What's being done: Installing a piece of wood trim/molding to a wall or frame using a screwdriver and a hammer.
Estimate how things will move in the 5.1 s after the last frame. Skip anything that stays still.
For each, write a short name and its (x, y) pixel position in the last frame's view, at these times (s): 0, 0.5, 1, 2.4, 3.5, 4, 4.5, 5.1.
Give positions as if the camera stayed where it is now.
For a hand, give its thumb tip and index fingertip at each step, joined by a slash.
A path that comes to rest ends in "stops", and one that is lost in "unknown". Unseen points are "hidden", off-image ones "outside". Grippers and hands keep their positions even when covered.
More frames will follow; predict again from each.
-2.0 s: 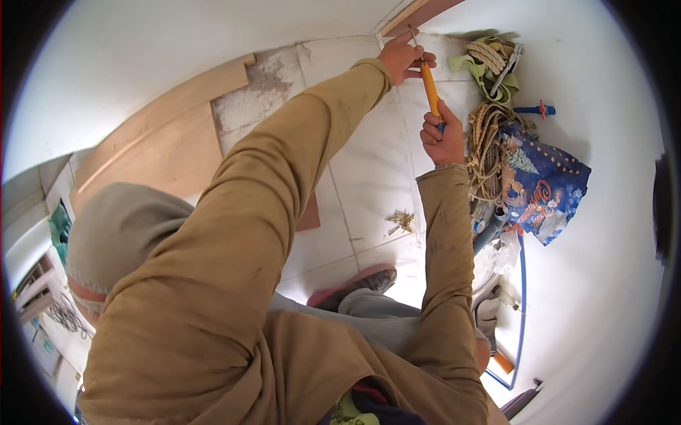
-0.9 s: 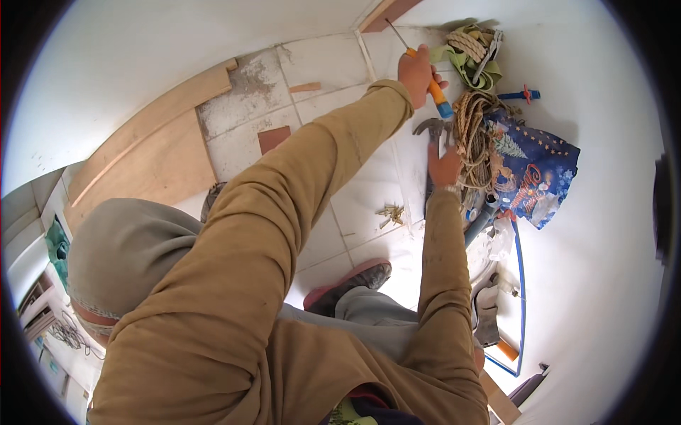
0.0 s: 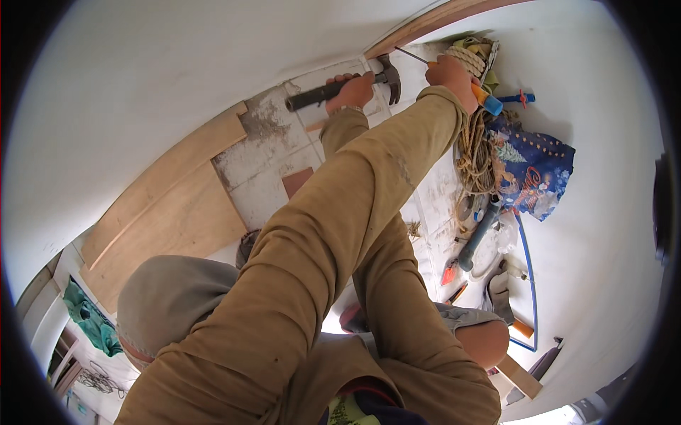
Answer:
orange-handled screwdriver: (466, 86) (467, 99) (459, 97) (417, 104) (432, 102) stops
claw hammer: (349, 88) (353, 88) (358, 92) (455, 162) stops
left hand: (468, 85)/(460, 77) (450, 75)/(459, 79) (455, 85)/(446, 85) (405, 72)/(410, 71) (406, 67)/(411, 72) (411, 65)/(414, 75) (414, 64)/(418, 76) (415, 71)/(417, 80)
right hand: (373, 76)/(357, 77) (379, 84)/(364, 82) (379, 81)/(363, 81) (418, 122)/(424, 107) (438, 116)/(429, 103) (437, 124)/(426, 109) (434, 119)/(430, 104) (438, 128)/(432, 109)

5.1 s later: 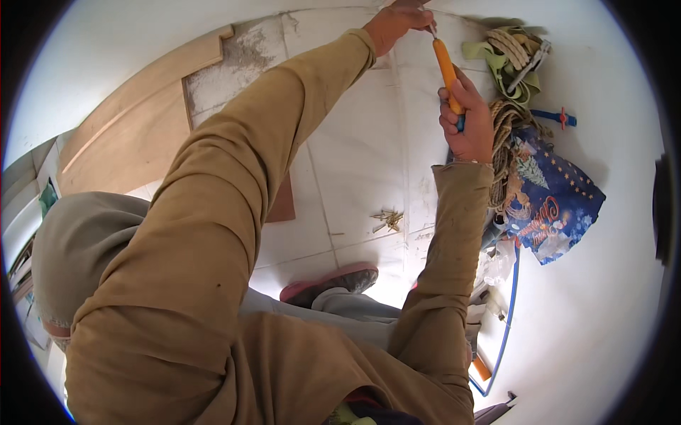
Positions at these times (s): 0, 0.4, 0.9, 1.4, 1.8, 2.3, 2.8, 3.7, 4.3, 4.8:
orange-handled screwdriver: (445, 66) (436, 61) (435, 62) (447, 64) (440, 65) (439, 63) (440, 62) (530, 147) (445, 233) (433, 231)
left hand: (434, 26)/(437, 41) (430, 20)/(430, 29) (425, 11)/(430, 23) (430, 10)/(435, 23) (425, 13)/(433, 23) (422, 12)/(428, 19) (428, 17)/(433, 21) (416, 5)/(411, 16) (403, 81)/(396, 79) (144, 97)/(139, 64)
right hand: (449, 98)/(447, 78) (436, 92)/(445, 64) (428, 92)/(443, 63) (451, 89)/(452, 72) (441, 94)/(451, 69) (439, 86)/(447, 66) (440, 92)/(452, 72) (524, 180)/(519, 176) (431, 224)/(436, 222) (446, 181)/(451, 184)

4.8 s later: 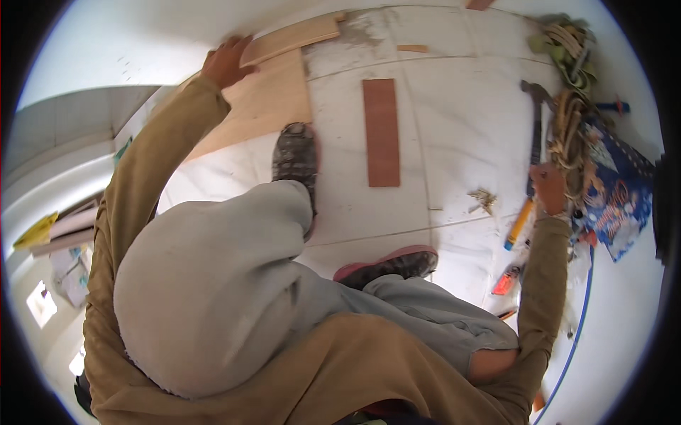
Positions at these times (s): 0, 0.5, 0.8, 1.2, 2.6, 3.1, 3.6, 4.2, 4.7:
long notched wooden trim board: (247, 53) (262, 39) (420, 17) (493, 82) (582, 82) (608, 72) hidden hidden hidden
left hand: (253, 64)/(249, 35) (252, 37)/(264, 23) (469, 7)/(472, 12) (558, 128)/(553, 105) (447, 55)/(458, 47) (505, 20)/(508, 16) unknown
right hand: (535, 169)/(539, 173) (549, 174)/(552, 176) (592, 119)/(604, 106) (545, 193)/(572, 158) (568, 57)/(604, 61) (562, 81)/(598, 81) (556, 59)/(600, 78) (554, 36)/(608, 71) (563, 38)/(613, 70)

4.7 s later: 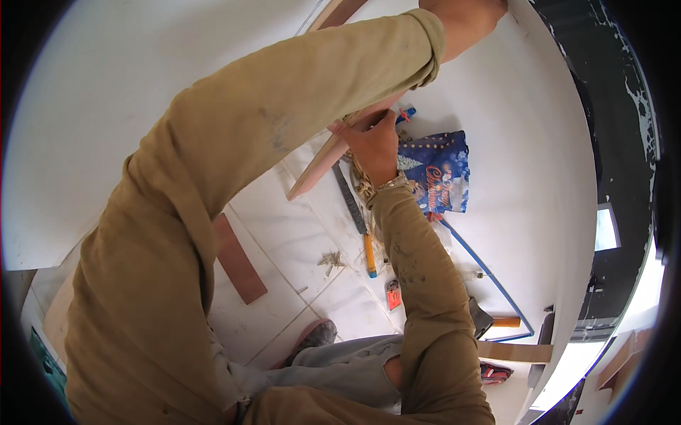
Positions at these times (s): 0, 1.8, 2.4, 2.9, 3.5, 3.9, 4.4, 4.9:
long notched wooden trim board: (372, 108) (346, 133) (331, 124) (352, 114) (360, 117) (366, 120) (373, 123) (396, 91)
right hand: (331, 127)/(378, 116) (341, 119)/(374, 111) (324, 115)/(351, 100) (320, 119)/(363, 92) (337, 122)/(362, 102) (334, 127)/(365, 107) (341, 122)/(371, 105) (336, 123)/(366, 110)

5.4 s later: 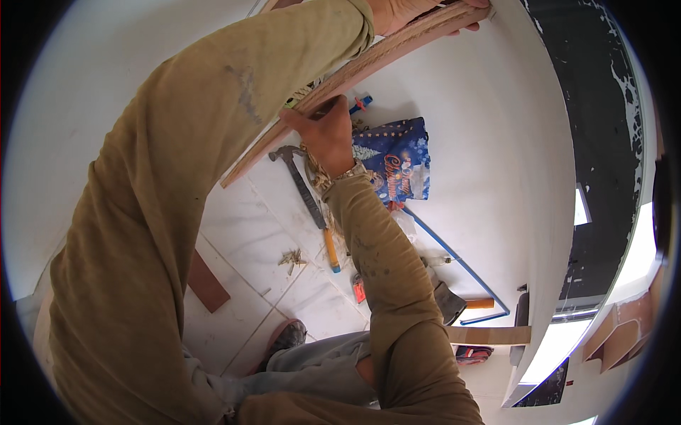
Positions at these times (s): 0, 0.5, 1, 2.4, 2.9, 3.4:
long notched wooden trim board: (346, 78) (347, 79) (344, 82) (271, 140) (267, 144) (291, 101)
right hand: (285, 114)/(320, 99) (288, 113)/(322, 102) (287, 113)/(319, 100) (287, 103)/(318, 94) (284, 106)/(322, 99) (272, 114)/(305, 99)

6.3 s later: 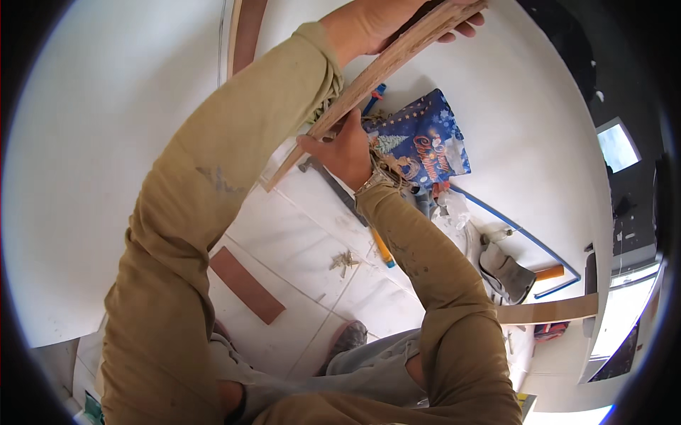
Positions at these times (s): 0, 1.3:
long notched wooden trim board: (364, 85) (354, 65)
left hand: outside/(482, 14) outside
right hand: (301, 139)/(335, 117) outside

